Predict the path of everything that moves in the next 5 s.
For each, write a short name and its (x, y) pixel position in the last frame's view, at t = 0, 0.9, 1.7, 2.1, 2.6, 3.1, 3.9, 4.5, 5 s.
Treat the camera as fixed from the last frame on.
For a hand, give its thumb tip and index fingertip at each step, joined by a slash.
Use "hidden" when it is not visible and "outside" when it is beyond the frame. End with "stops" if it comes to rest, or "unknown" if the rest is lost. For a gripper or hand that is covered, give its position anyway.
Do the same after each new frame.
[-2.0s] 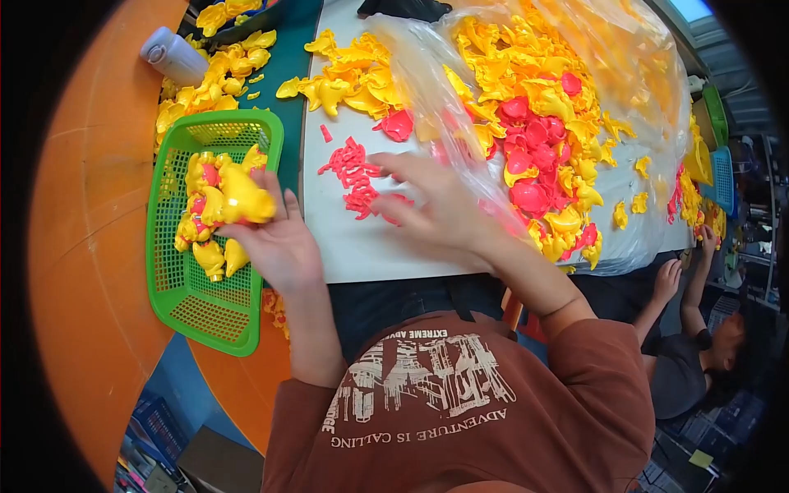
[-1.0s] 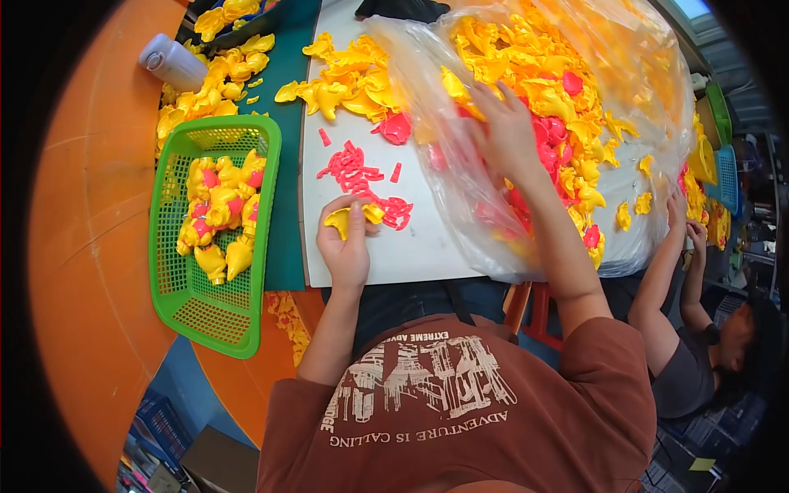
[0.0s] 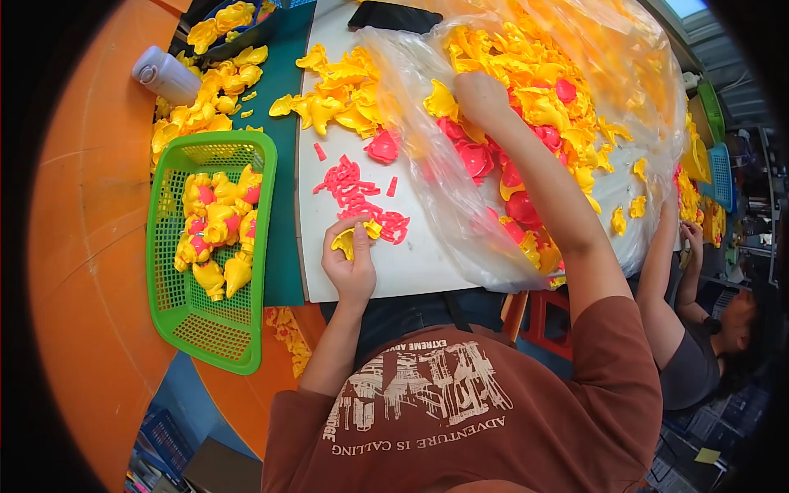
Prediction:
yellow plastic toy half shell: (354, 237) (410, 235) (376, 238) (377, 236) (375, 237) stops
handful of yellow and pink plastic parts: hidden hidden hidden hidden hidden (481, 92) (406, 132) (348, 146) (348, 146)
small bunch of metal pins: hidden (410, 174) (399, 208) stops
left hand: (358, 225)/(357, 219) (420, 235)/(422, 229) (383, 229)/(385, 222) (384, 229)/(386, 223) (382, 229)/(384, 222) (379, 228)/(380, 222) stops
right hand: (459, 89)/(464, 91) (418, 169)/(414, 161) (480, 144)/(482, 126) (492, 126)/(482, 115) (477, 121)/(466, 110) (469, 96)/(476, 71) (392, 146)/(395, 117) (481, 123)/(481, 119) (464, 136)/(461, 133)

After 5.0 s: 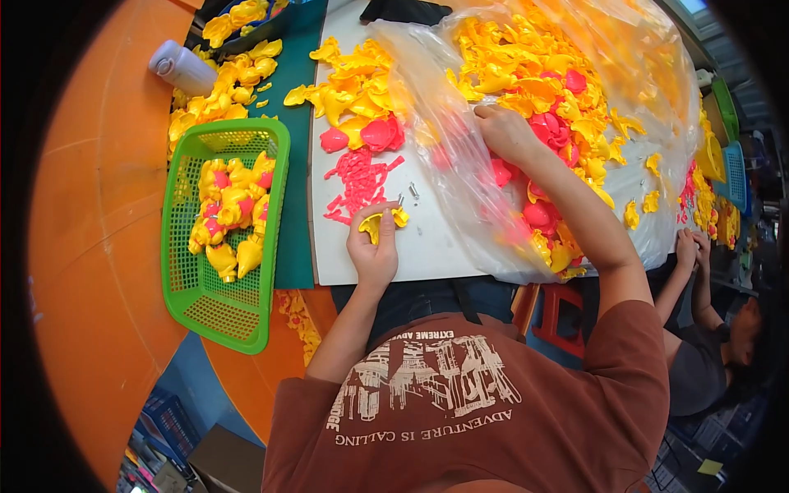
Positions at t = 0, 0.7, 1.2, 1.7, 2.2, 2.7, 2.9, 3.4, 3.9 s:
yellow plastic toy half shell: (381, 222) (374, 215) (362, 196) (361, 191) (386, 202) (394, 222) (391, 231) (380, 223) (369, 216)
small metal pin: hidden (402, 170) (398, 180) (385, 203) (394, 190) hidden hidden hidden (352, 193)
left hand: (387, 213)/(388, 206) (381, 206)/(376, 198) (359, 189)/(353, 173) (352, 191)/(343, 171) (382, 201)/(380, 184) (392, 217)/(392, 199) (382, 224)/(387, 213) unknown
right hand: (476, 127)/(473, 125) (409, 175)/(408, 165) (404, 188)/(395, 170) (395, 209)/(388, 197) (400, 192)/(407, 188) (388, 194)/(396, 192) (370, 201)/(370, 205) (389, 176)/(378, 167) (383, 203)/(373, 197)

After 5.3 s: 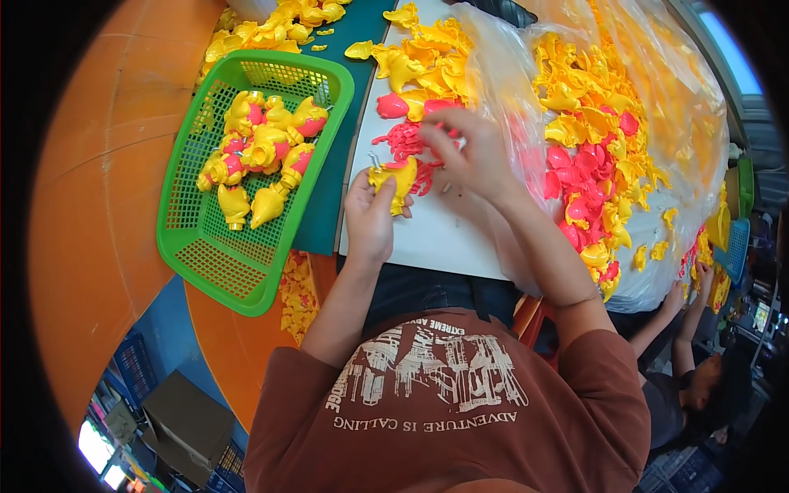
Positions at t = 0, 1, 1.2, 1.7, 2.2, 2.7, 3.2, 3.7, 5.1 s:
yellow plastic toy half shell: (396, 182) (398, 164) (396, 164) (396, 161) (414, 146) (418, 145) (425, 152) (431, 151) (411, 160)
small metal pin: (375, 161) (377, 144) (376, 145) (374, 142) (393, 138) (396, 140) (400, 144) (408, 143) (389, 134)
small pink plastic spine strip: (396, 164) (396, 143) (396, 143) (394, 140) (412, 131) (414, 133) (419, 139) (428, 137) hidden
pink plastic belly piece: hidden hidden hidden (452, 124) (415, 165) (411, 162) (415, 170) (419, 170) (395, 160)
left hand: (392, 176)/(392, 166) (365, 152)/(400, 143) (364, 152)/(399, 143) (362, 150)/(399, 140) (373, 144)/(412, 121) (377, 147)/(416, 124) (384, 149)/(421, 125) (385, 151)/(422, 127) (372, 141)/(415, 128)
right hand: (419, 145)/(419, 138) (443, 145)/(444, 137) (445, 139)/(447, 133) (453, 133)/(451, 118) (431, 173)/(426, 172) (427, 176)/(425, 169) (433, 185)/(431, 176) (436, 185)/(433, 176) (462, 138)/(441, 122)

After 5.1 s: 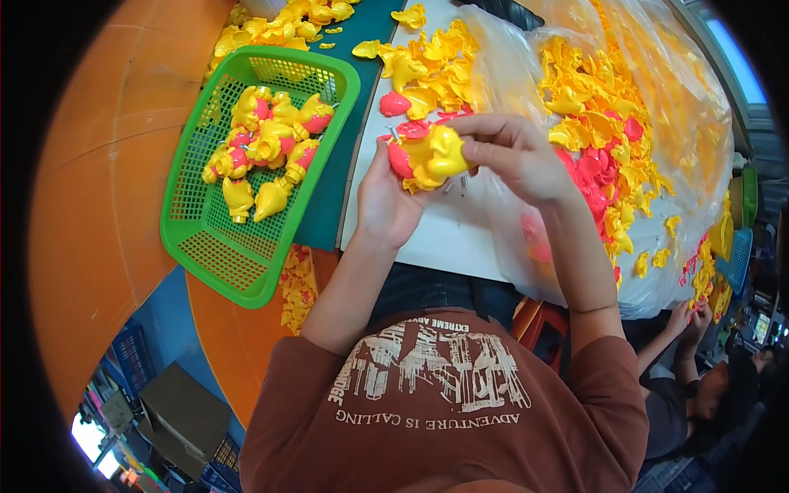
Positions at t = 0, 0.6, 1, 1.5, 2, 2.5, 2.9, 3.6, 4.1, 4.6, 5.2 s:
yellow plastic toy half shell: (417, 160) (433, 179) (433, 188) (447, 191) (441, 196) (424, 181) (259, 142) (321, 104) stops
small metal pin: (394, 133) (417, 141) (430, 149) (441, 183) (433, 190) (410, 182) hidden hidden hidden hidden hidden
small pink plastic spine strip: hidden hidden hidden (469, 177) (454, 185) (433, 172) hidden hidden hidden hidden hidden
pink plastic belly piece: (399, 159) (425, 173) (431, 187) (436, 211) (373, 183) (309, 158) (264, 142) hidden hidden hidden hidden
yellow plastic toy half shell: (445, 152) (449, 175) (442, 180) (455, 199) (444, 203) (426, 189) (265, 151) (323, 106) stops
yellow plastic toy half shell: hidden hidden hidden (574, 136) (574, 136) (574, 136) (565, 135) (410, 181) (422, 182) (433, 190) (409, 187)
small metal pin: hidden hidden hidden hidden hidden hidden hidden hidden (446, 160) (431, 166) (392, 165)
left hand: (378, 140)/(420, 128) (394, 148)/(439, 139) (394, 152)/(441, 145) (470, 214)/(460, 161) (457, 214)/(440, 176) (436, 198)/(427, 168) (286, 127)/(234, 118) (416, 171)/(410, 162) (420, 171)/(425, 167) (432, 188)/(434, 175) (411, 187)/(410, 176)
right hand: (466, 139)/(446, 123) (442, 225)/(465, 158) (448, 226)/(449, 158) (487, 182)/(471, 148) (475, 175)/(461, 177) (452, 157)/(432, 165) (575, 144)/(573, 121) (470, 174)/(474, 159) (452, 168)/(449, 145) (443, 174)/(437, 157) (457, 137)/(449, 123)

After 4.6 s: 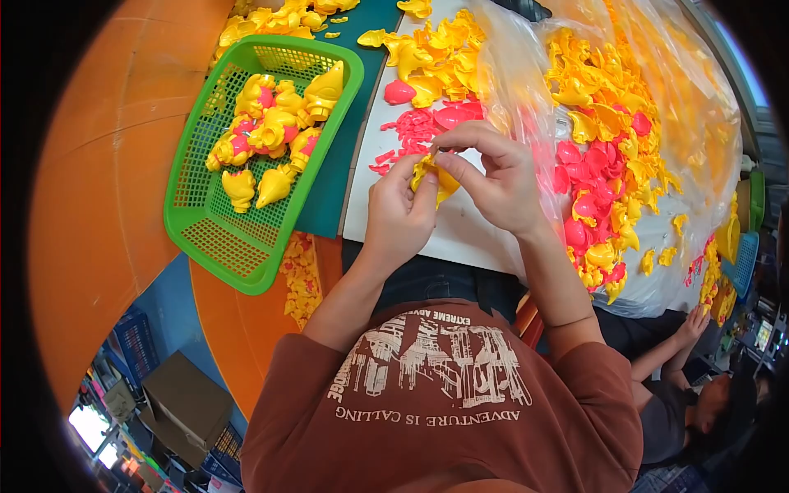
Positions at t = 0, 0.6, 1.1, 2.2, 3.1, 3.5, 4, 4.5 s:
yellow plastic toy half shell: (435, 176) (411, 174) (400, 160) (423, 150) (390, 166) (394, 165) (389, 164) (397, 163)
small metal pin: (433, 153) (395, 153) (380, 139) (399, 144) (367, 148) (370, 145) (367, 146) (373, 142)
pink plastic belly piece: hidden (453, 117) (473, 132) (414, 169) (372, 173) (376, 171) (371, 170) (378, 169)
left hand: (434, 175)/(437, 162) (414, 174)/(413, 164) (383, 147)/(403, 140) (382, 150)/(419, 129) (351, 158)/(389, 150) (354, 153)/(394, 144) (352, 153)/(390, 146) (356, 150)/(396, 143)
right hand: (445, 160)/(439, 144) (461, 125)/(453, 111) (448, 142)/(446, 130) (428, 182)/(423, 170) (423, 119)/(420, 112) (428, 120)/(427, 116) (422, 125)/(421, 118) (430, 118)/(428, 110)

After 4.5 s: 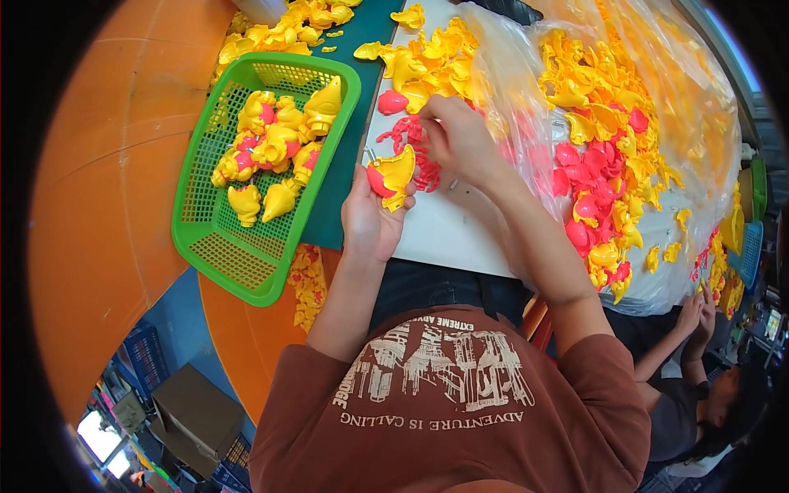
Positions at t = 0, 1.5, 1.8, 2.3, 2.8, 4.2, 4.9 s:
yellow plastic toy half shell: (396, 175) (394, 171) (404, 167) (423, 176) (427, 176) (441, 190) (443, 185)
small metal pin: (372, 155) (370, 153) (378, 149) (403, 134) (408, 142) (423, 182) (422, 179)
pink plastic belly piece: (378, 181) (377, 179) (386, 173) (410, 167) (417, 174) (426, 211) hidden
small pink plastic spine strip: (422, 128) (390, 151) (399, 146) hidden hidden (450, 169) (442, 165)
yellow plastic toy half shell: hidden hidden (429, 55) (431, 156) (437, 168) (450, 196) (455, 190)
left hand: (356, 164)/(395, 155) (355, 160)/(396, 150) (361, 158)/(405, 148) (384, 144)/(436, 138) (386, 153)/(428, 141) (457, 214)/(445, 162) (436, 187)/(447, 159)
right hand: (427, 129)/(424, 120) (438, 81)/(425, 62) (423, 53)/(422, 43) (454, 139)/(444, 129) (441, 199)/(438, 146) (475, 162)/(449, 136) (464, 148)/(439, 145)

